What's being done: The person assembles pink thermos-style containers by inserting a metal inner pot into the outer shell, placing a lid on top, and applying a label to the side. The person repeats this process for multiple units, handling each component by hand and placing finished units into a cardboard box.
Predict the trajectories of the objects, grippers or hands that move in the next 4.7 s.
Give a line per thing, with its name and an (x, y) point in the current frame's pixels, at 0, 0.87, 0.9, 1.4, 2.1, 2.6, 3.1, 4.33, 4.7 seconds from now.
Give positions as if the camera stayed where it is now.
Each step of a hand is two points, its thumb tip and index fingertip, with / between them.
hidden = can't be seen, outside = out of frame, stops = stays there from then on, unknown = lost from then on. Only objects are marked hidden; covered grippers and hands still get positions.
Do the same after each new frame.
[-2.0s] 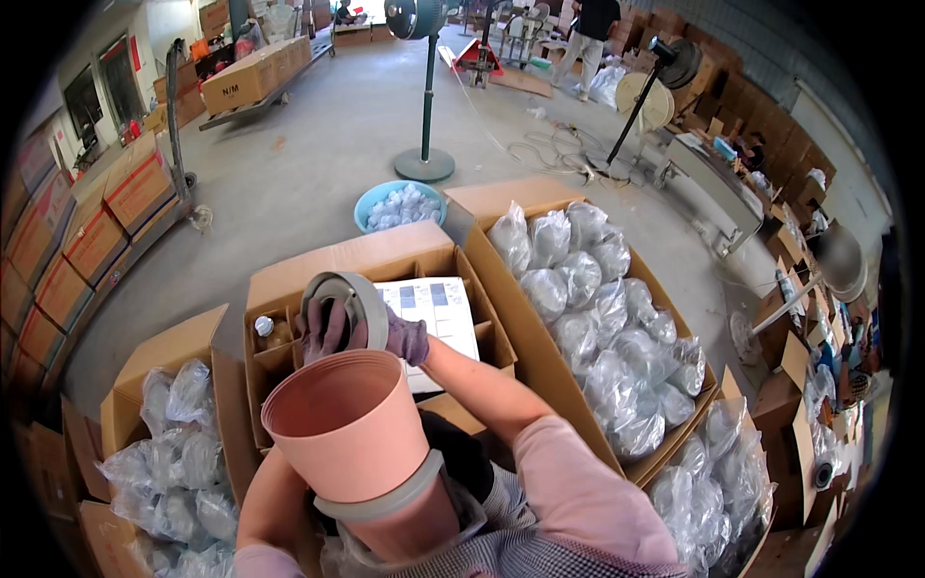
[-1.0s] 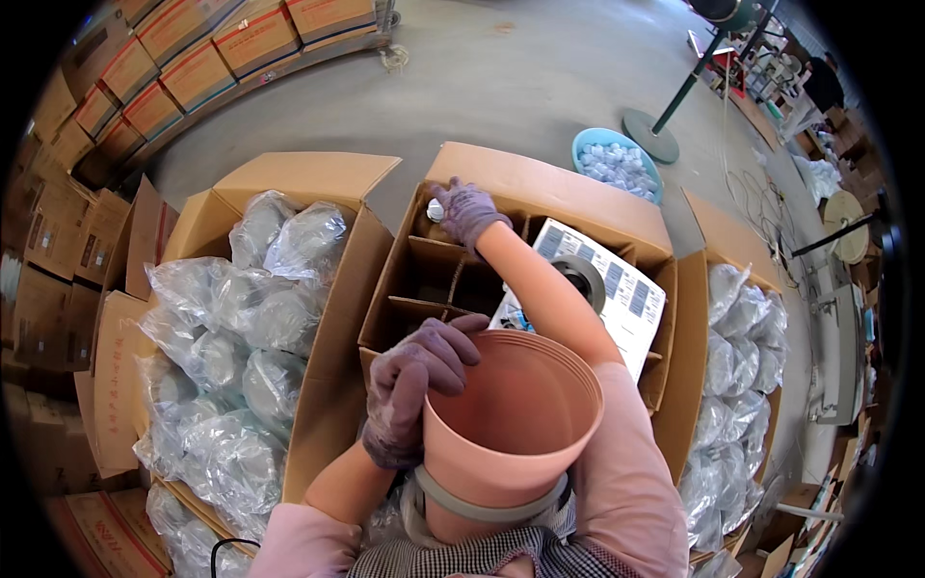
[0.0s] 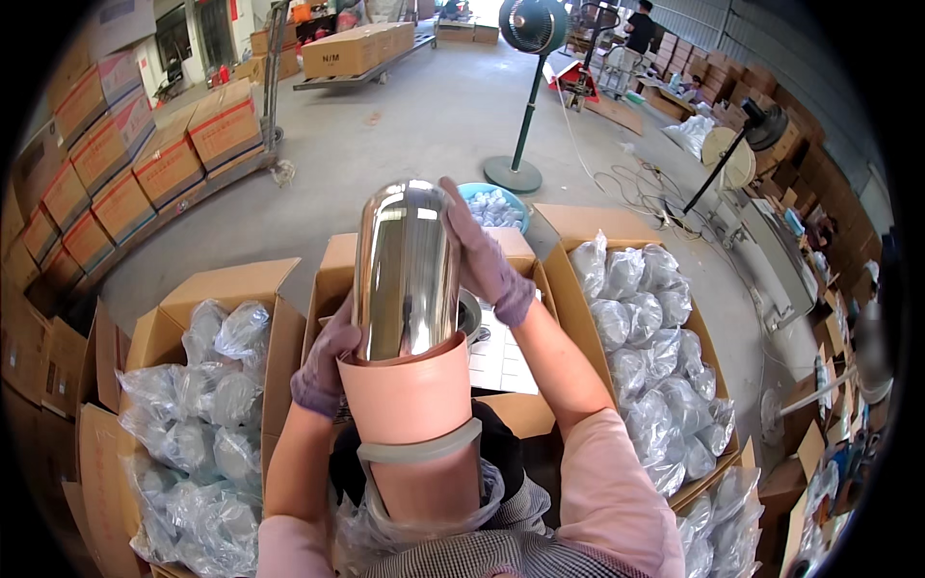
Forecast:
pink thermos shell with grey handle: (416, 431) (450, 464) (450, 467) (468, 489) (482, 476) (520, 492) (505, 487) (491, 474) (426, 460)
grey round screw lid: (465, 314) (465, 314) (465, 314) (465, 314) (465, 314) (465, 314) (465, 314) (465, 314) (441, 314)
shiny silver inner flask: (408, 275) hidden hidden hidden hidden hidden hidden (508, 486) (474, 438)
clear plastic bag: (434, 532) (423, 551) (423, 553) (410, 558) (412, 552) (417, 556) (422, 555) (404, 535) (412, 556)
left hand: (337, 314)/(373, 298) (375, 381)/(414, 338) (376, 385)/(415, 342) (442, 411)/(442, 372) (422, 421)/(429, 381) (477, 547)/(475, 472) (486, 541)/(478, 474) (446, 444)/(456, 427) (401, 396)/(412, 382)
right hand: (450, 213)/(443, 186) (420, 403)/(413, 386) (422, 411)/(416, 389) (435, 414)/(455, 393) (466, 420)/(445, 399) (542, 503)/(526, 472) (504, 448)/(508, 429) (473, 429)/(470, 408) (411, 290)/(417, 281)

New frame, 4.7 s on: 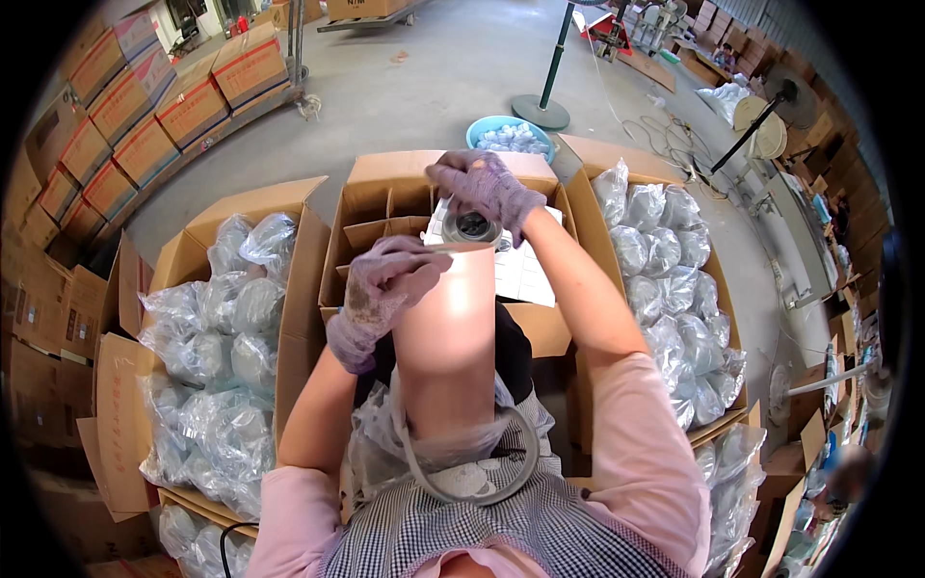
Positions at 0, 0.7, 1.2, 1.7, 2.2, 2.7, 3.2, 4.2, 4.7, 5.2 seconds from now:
pink thermos shell with grey handle: (445, 347) (452, 328) (459, 314) (466, 334) (463, 345) (465, 322) (473, 312) (470, 393) (479, 370) (471, 344)
grey round screw lid: (471, 223) (425, 157) (444, 230) (456, 262) (466, 253) (453, 236) (434, 232) (470, 299) (487, 232) (494, 218)
shiny silver inner flask: (499, 306) (449, 259) hidden hidden hidden hidden hidden hidden hidden hidden
clear plastic bag: (419, 451) (446, 426) (449, 417) (454, 426) (449, 436) (453, 427) (470, 425) (414, 469) (432, 489) (385, 439)
left hand: (427, 272)/(438, 260) (381, 166)/(406, 169) (426, 225)/(439, 197) (456, 262)/(456, 231) (461, 267)/(449, 231) (420, 227)/(438, 201) (412, 209)/(424, 204) (439, 334)/(422, 297) (465, 437)/(454, 376) (511, 451)/(533, 431)
right hand: (443, 184)/(449, 181) (435, 175)/(443, 127) (509, 164)/(460, 184) (492, 206)/(448, 219) (498, 208)/(450, 214) (509, 213)/(481, 181) (523, 186)/(473, 174) (511, 324)/(511, 284) (495, 257)/(475, 242) (507, 232)/(475, 220)

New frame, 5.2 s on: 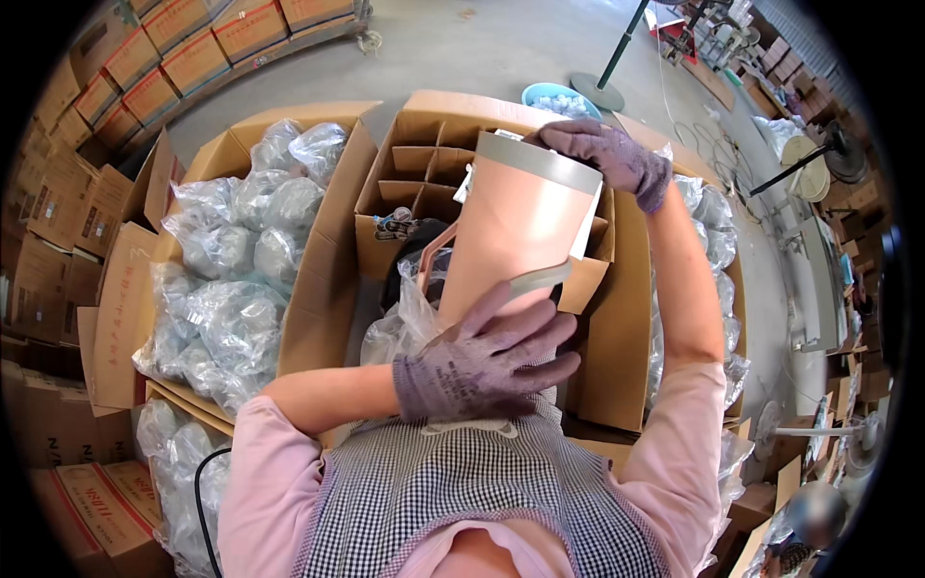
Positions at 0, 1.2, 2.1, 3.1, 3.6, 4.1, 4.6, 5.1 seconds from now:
pink thermos shell with grey handle: (509, 246) (480, 281) (546, 291) (425, 176) (204, 147) (247, 144) (262, 157) (240, 149)
grey round screw lid: (539, 159) (496, 166) (667, 209) (288, 135) (124, 157) (240, 124) (261, 153) hidden
clear plastic bag: (405, 329) (476, 304) (545, 284) (414, 164) (203, 146) (238, 140) (256, 156) (238, 149)
left hand: (527, 366)/(554, 344) (470, 206)/(467, 153) (410, 216)/(414, 154) (349, 221)/(357, 195) (174, 192)/(177, 190) (251, 165)/(245, 170) (257, 187)/(250, 191) (298, 197)/(288, 184)
right hand: (558, 153)/(530, 141) (560, 226)/(572, 207) (674, 182)/(675, 165) (564, 189)/(556, 179) (375, 167)/(371, 149) (439, 199)/(434, 190) (435, 200)/(431, 184) (414, 239)/(420, 215)

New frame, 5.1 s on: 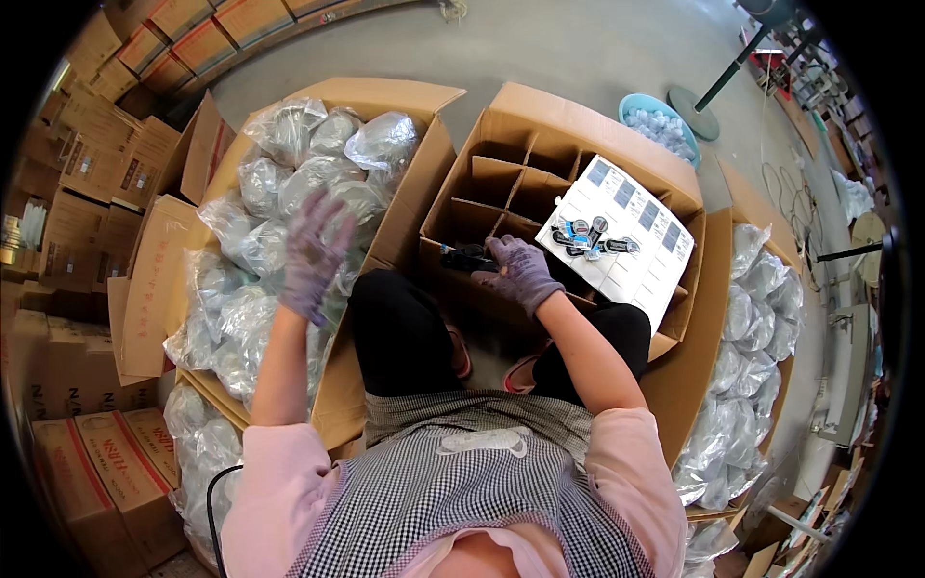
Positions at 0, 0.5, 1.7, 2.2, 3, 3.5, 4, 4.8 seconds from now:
white label sheets with stickers: (617, 243) (617, 243) (621, 237) (554, 275) (551, 257) (566, 264) (531, 243) (519, 245)
left hand: (351, 219)/(340, 202) (422, 270)/(403, 242) (445, 294)/(436, 274) (520, 323)/(516, 289) (487, 321)/(486, 302) (490, 317)/(488, 299) (468, 311)/(464, 292) (470, 312)/(465, 293)
right hand: (481, 272)/(492, 244) (505, 277)/(513, 249) (581, 248)/(591, 216) (507, 327)/(524, 278) (605, 274)/(647, 253) (564, 285)/(635, 247) (610, 266)/(663, 251) (587, 290)/(578, 273)

